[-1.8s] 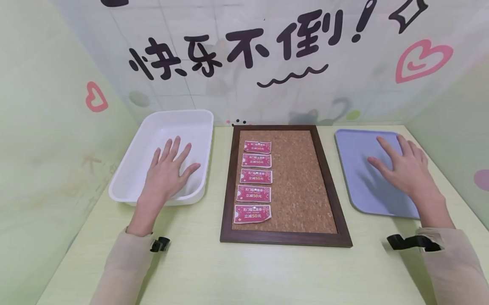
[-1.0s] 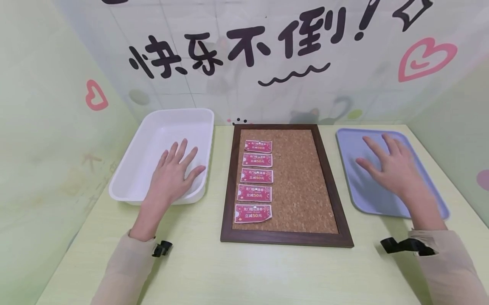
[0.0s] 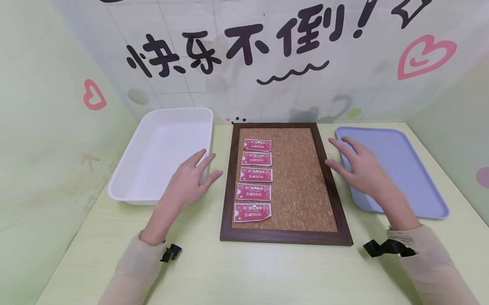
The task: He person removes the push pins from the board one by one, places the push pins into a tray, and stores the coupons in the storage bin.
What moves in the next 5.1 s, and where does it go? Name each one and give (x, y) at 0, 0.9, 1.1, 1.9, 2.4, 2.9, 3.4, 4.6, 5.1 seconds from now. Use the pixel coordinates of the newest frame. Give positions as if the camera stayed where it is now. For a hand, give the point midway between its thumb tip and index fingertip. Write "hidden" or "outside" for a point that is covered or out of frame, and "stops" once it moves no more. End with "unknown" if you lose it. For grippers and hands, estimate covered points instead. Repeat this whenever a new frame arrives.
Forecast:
left hand: (217, 164) (238, 177) (242, 182) (249, 199) (246, 206) (243, 208) stops
right hand: (330, 151) (299, 160) (292, 164) (266, 191) (255, 206) (254, 208) (254, 208) (257, 208) (260, 200)

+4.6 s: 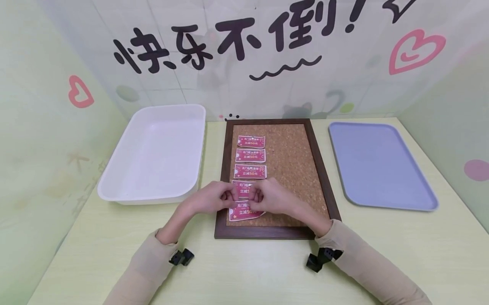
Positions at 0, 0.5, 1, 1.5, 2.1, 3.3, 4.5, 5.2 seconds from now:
pink coupon: (247, 210) (246, 210) (243, 204) (239, 197) (227, 179) (180, 149) (168, 159) (167, 164)
small metal push pin: (249, 202) (254, 195) (266, 179) (288, 162) (314, 147) (360, 138) (375, 156) (375, 159)
left hand: (236, 206) (236, 205) (233, 201) (228, 193) (213, 178) (167, 151) (154, 161) (154, 166)
right hand: (251, 205) (255, 197) (270, 181) (292, 163) (318, 148) (364, 138) (380, 155) (380, 158)

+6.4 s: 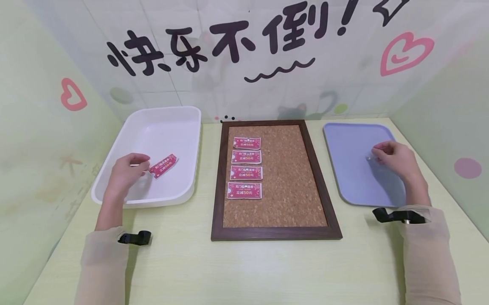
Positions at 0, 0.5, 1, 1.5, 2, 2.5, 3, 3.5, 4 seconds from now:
left hand: (148, 160) (159, 156) (173, 154) (191, 155) (211, 166) (223, 175) (229, 181) (232, 183) (233, 185)
right hand: (377, 150) (369, 145) (356, 142) (340, 142) (321, 145) (296, 157) (276, 166) (256, 180) (247, 186)

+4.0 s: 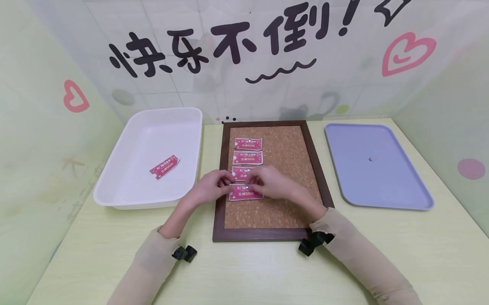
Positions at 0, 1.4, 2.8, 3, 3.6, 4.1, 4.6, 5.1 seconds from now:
pink coupon: (246, 192) (246, 192) (244, 190) (243, 189) (235, 181) (222, 167) (203, 156) (186, 152)
small metal push pin: (248, 186) (247, 186) (259, 175) (265, 168) (286, 152) (302, 141) (324, 136) (346, 135)
left hand: (234, 186) (233, 188) (231, 185) (230, 185) (221, 176) (207, 166) (187, 156) (170, 155)
right hand: (248, 187) (248, 189) (260, 176) (267, 170) (290, 153) (305, 143) (327, 138) (349, 136)

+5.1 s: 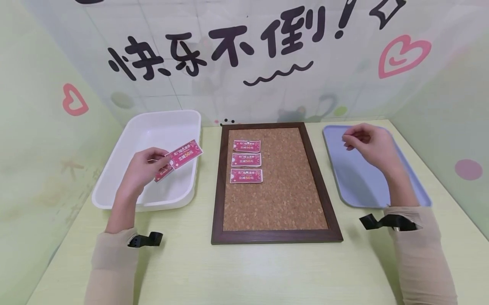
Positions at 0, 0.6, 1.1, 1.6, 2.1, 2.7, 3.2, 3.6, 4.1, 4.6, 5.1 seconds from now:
pink coupon: (184, 154) (165, 160) (164, 164) (165, 166) stops
small metal push pin: (343, 136) (361, 140) (373, 151) (373, 159) stops
left hand: (169, 157) (152, 162) (151, 168) (151, 172) (151, 171) (150, 167) (156, 159) (175, 158) (197, 160) (216, 164) (228, 169)
right hand: (346, 137) (366, 140) (379, 152) (380, 159) (380, 159) (380, 153) (372, 146) (362, 143) (349, 141) (322, 142) (286, 155)

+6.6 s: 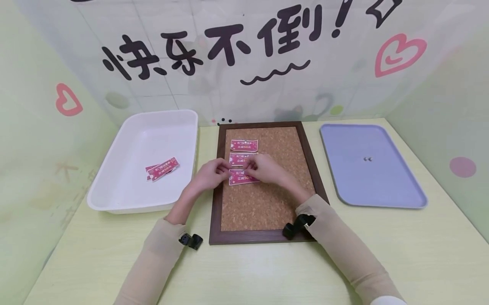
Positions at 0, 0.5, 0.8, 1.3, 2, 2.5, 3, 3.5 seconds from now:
pink coupon: (244, 176) (244, 176) (245, 176) (244, 176) (244, 176) (245, 176) (240, 173) (231, 166)
small metal push pin: (245, 171) (244, 171) (244, 171) (244, 171) (244, 171) (246, 170) (257, 161) (274, 153)
left hand: (231, 172) (230, 172) (230, 172) (230, 175) (230, 176) (231, 175) (227, 171) (218, 165)
right hand: (245, 171) (245, 171) (245, 171) (245, 172) (245, 172) (247, 171) (258, 163) (277, 154)

